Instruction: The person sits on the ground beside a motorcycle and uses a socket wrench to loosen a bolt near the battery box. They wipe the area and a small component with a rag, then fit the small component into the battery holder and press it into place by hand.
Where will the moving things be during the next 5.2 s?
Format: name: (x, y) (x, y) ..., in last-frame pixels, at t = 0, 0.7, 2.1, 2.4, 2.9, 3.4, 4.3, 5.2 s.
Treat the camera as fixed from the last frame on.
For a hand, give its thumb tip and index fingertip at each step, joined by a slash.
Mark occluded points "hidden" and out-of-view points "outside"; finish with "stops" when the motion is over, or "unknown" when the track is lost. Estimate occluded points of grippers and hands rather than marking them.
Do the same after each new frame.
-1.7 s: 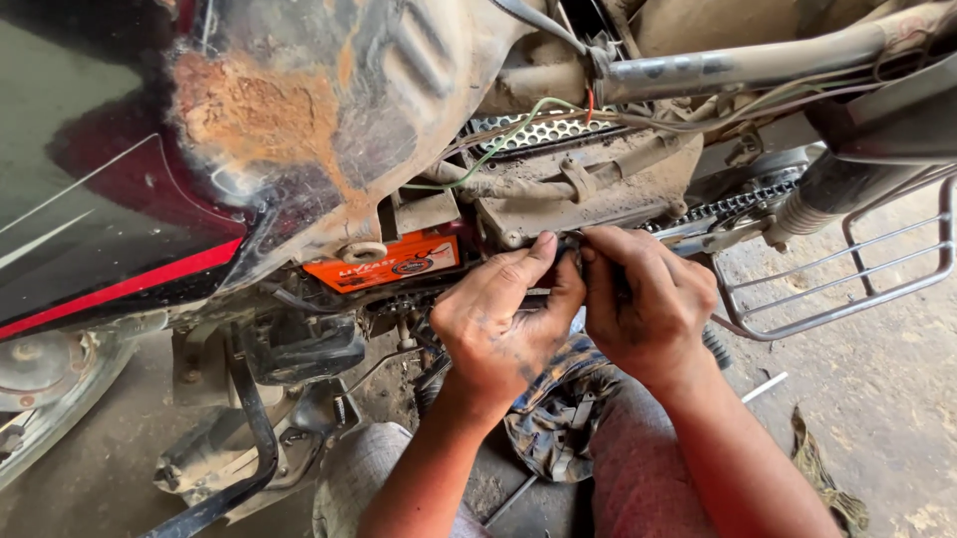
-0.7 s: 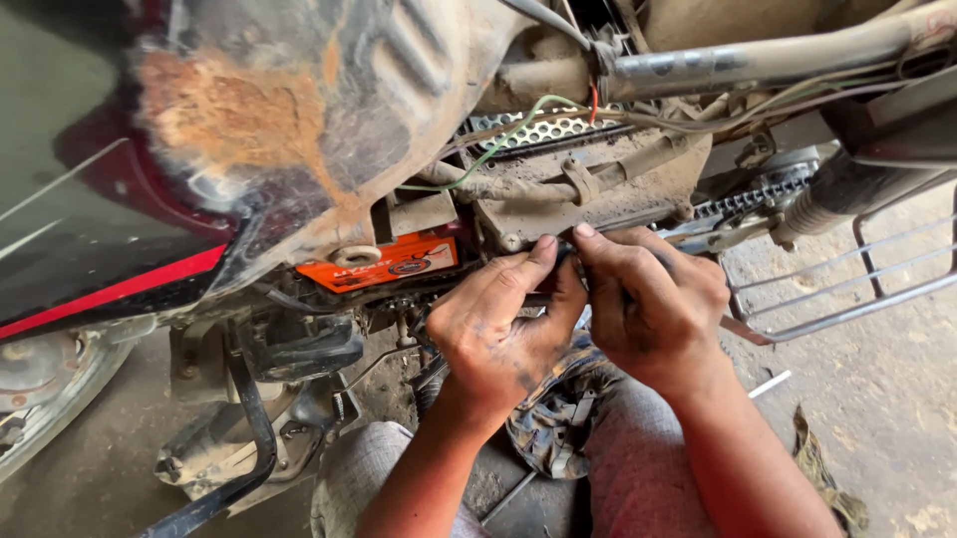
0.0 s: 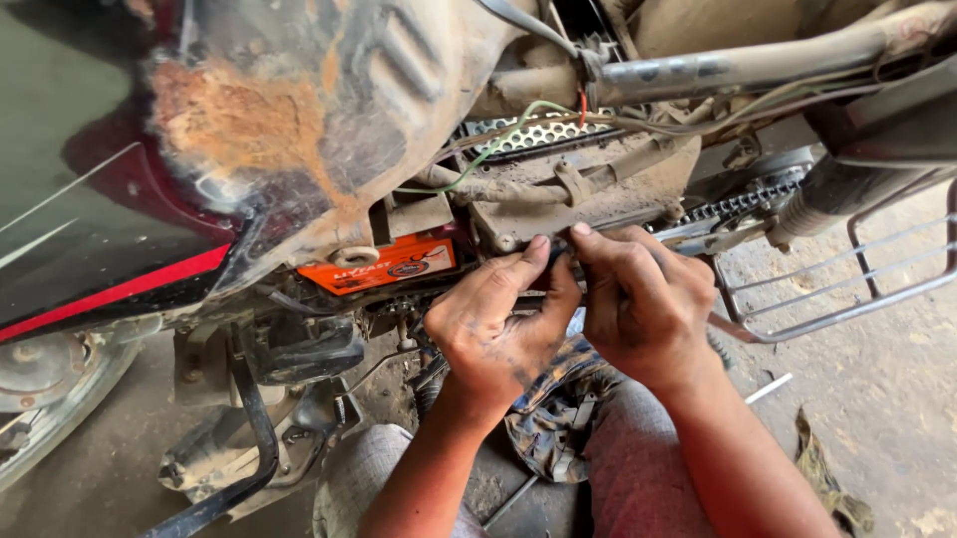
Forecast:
thin rusty metal blade: (731, 327) (734, 329) (728, 326) (736, 327) (717, 314) (721, 318) (715, 329) (716, 328)

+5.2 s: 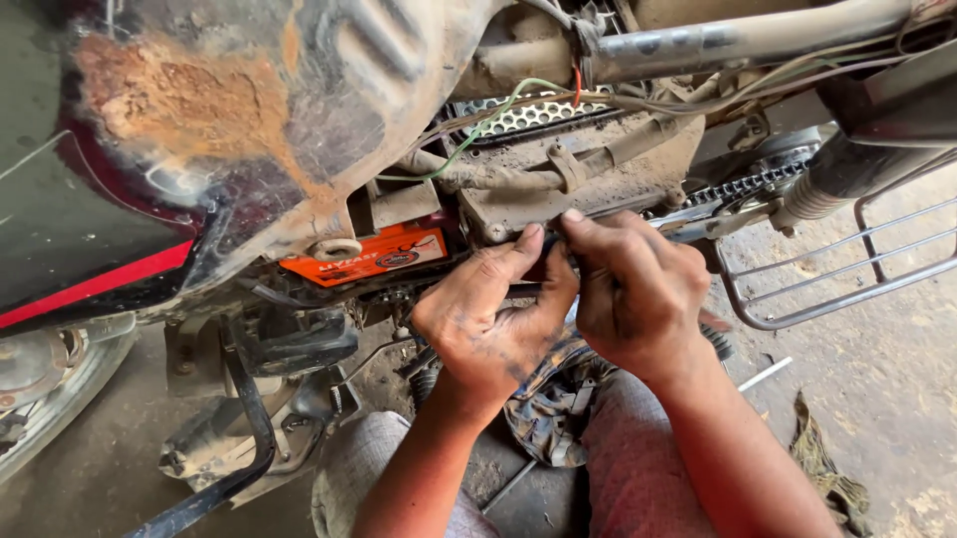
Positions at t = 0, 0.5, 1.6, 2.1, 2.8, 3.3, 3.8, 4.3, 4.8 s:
thin rusty metal blade: (715, 321) (581, 240) (734, 287) (730, 294) hidden hidden hidden hidden (576, 237)
right hand: (592, 233)/(574, 216) (601, 236)/(607, 221) (609, 237)/(582, 224) (606, 239)/(581, 223) (603, 238)/(584, 227) (608, 242)/(585, 224) (605, 237)/(582, 224) (603, 234)/(582, 221) (596, 232)/(597, 224)

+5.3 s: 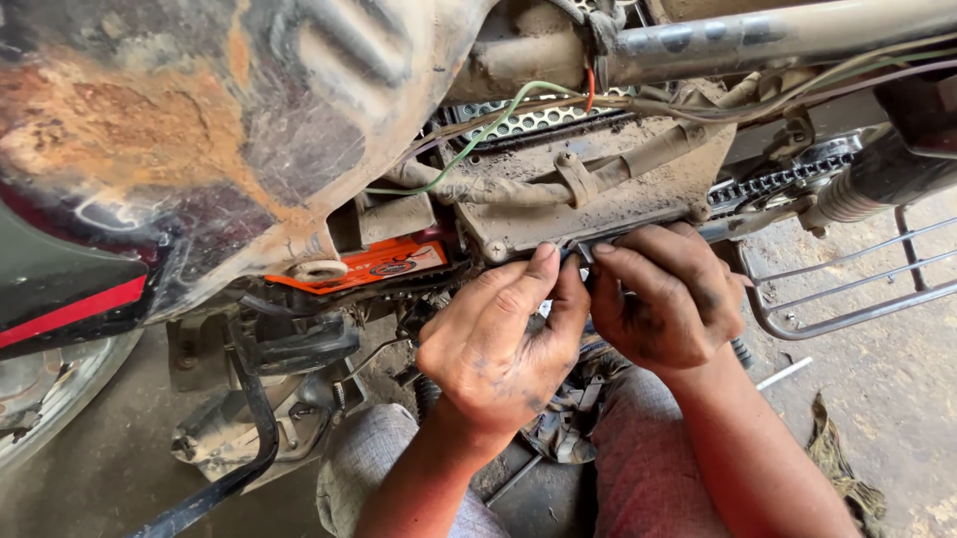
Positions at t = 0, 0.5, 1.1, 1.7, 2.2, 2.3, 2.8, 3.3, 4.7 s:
small black component with metal tip: (568, 251) (569, 253) (568, 254) (572, 254) (570, 255) (570, 259) (563, 273) (559, 274) (570, 259)
thin rusty metal blade: (743, 281) (753, 282) (750, 287) (753, 298) (748, 300) (751, 299) (628, 253) (570, 394) (608, 275)
left hand: (563, 259)/(548, 247) (560, 259)/(546, 250) (564, 260)/(548, 250) (564, 261)/(548, 251) (566, 263)/(549, 254) (569, 266)/(549, 256) (568, 279)/(546, 257) (542, 286)/(546, 279) (569, 281)/(564, 262)
right hand: (609, 245)/(611, 246) (602, 247)/(599, 246) (593, 251)/(600, 251) (595, 248)/(604, 256) (592, 248)/(603, 257) (589, 251)/(602, 259) (626, 255)/(640, 260) (574, 287)/(572, 275) (626, 283)/(629, 246)

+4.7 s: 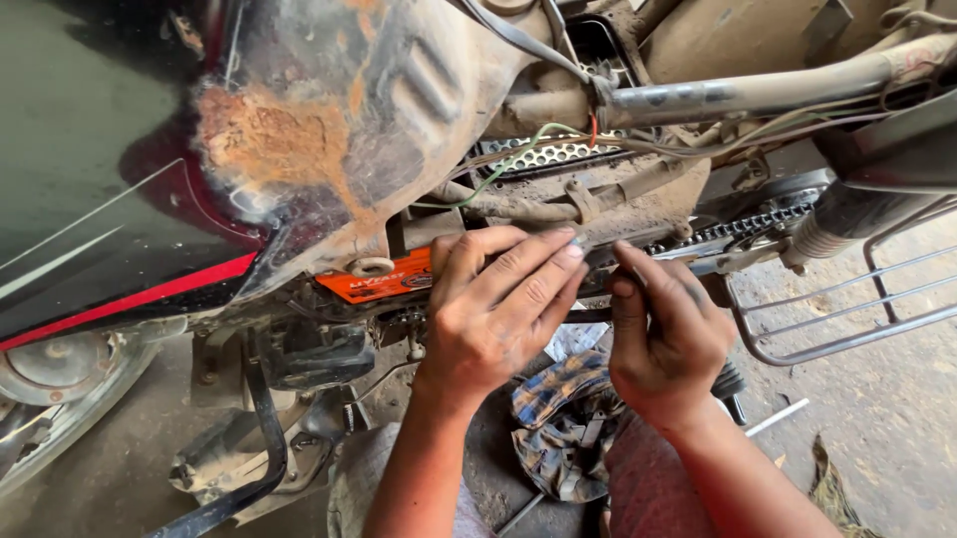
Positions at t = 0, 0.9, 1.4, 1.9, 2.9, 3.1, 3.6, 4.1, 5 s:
small black component with metal tip: (579, 245) (589, 266) (594, 260) stops
right hand: (622, 274)/(623, 243) (607, 276)/(611, 266) (607, 270)/(612, 264) (605, 272)/(613, 267) (605, 272)/(614, 266) (608, 269)/(615, 268) (604, 276)/(611, 270) (612, 272)/(619, 267) (614, 276)/(620, 272)

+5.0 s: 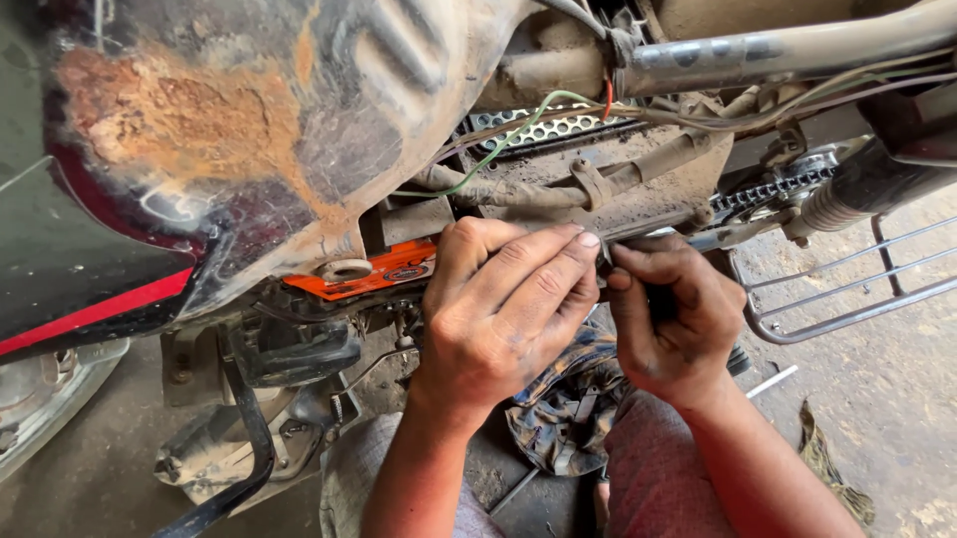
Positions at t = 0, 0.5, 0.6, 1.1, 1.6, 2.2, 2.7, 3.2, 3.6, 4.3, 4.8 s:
left hand: (583, 259)/(589, 236) (585, 260)/(588, 239) (587, 261)/(588, 238) (583, 267)/(587, 244) (579, 272)/(585, 248) (578, 269)/(582, 234) (586, 284)/(582, 247) (589, 274)/(584, 242) (587, 274)/(583, 240) (591, 287)/(586, 251) (593, 283)/(582, 246)

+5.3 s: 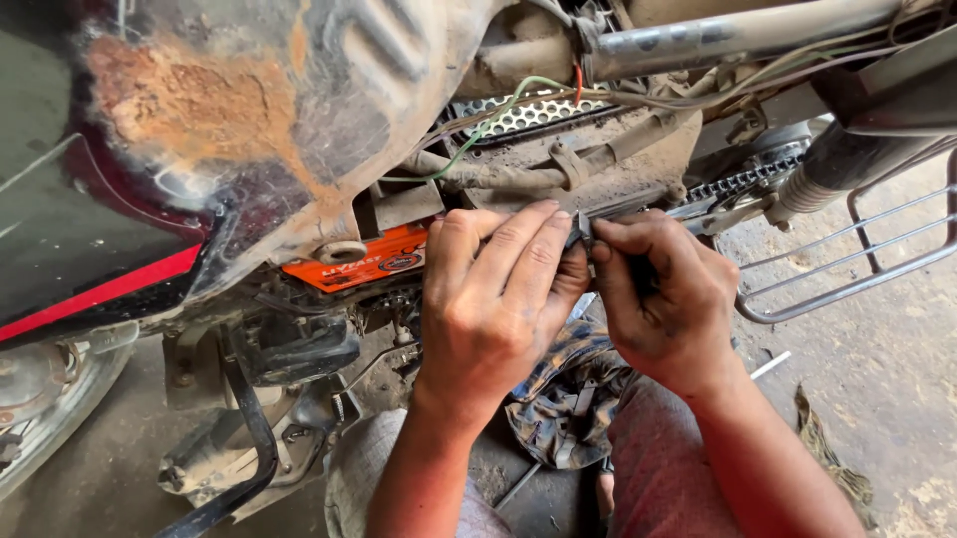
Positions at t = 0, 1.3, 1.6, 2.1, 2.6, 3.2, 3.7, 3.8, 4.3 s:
thin rusty metal blade: hidden (742, 259) (747, 260) (763, 265) (771, 263) (762, 273) (593, 220) (776, 265) (768, 264)
right hand: (599, 244)/(606, 234) (616, 224)/(621, 220) (616, 218)/(616, 219) (615, 219)/(615, 221) (617, 227)/(613, 219) (615, 224)/(612, 216) (612, 228)/(612, 218) stops

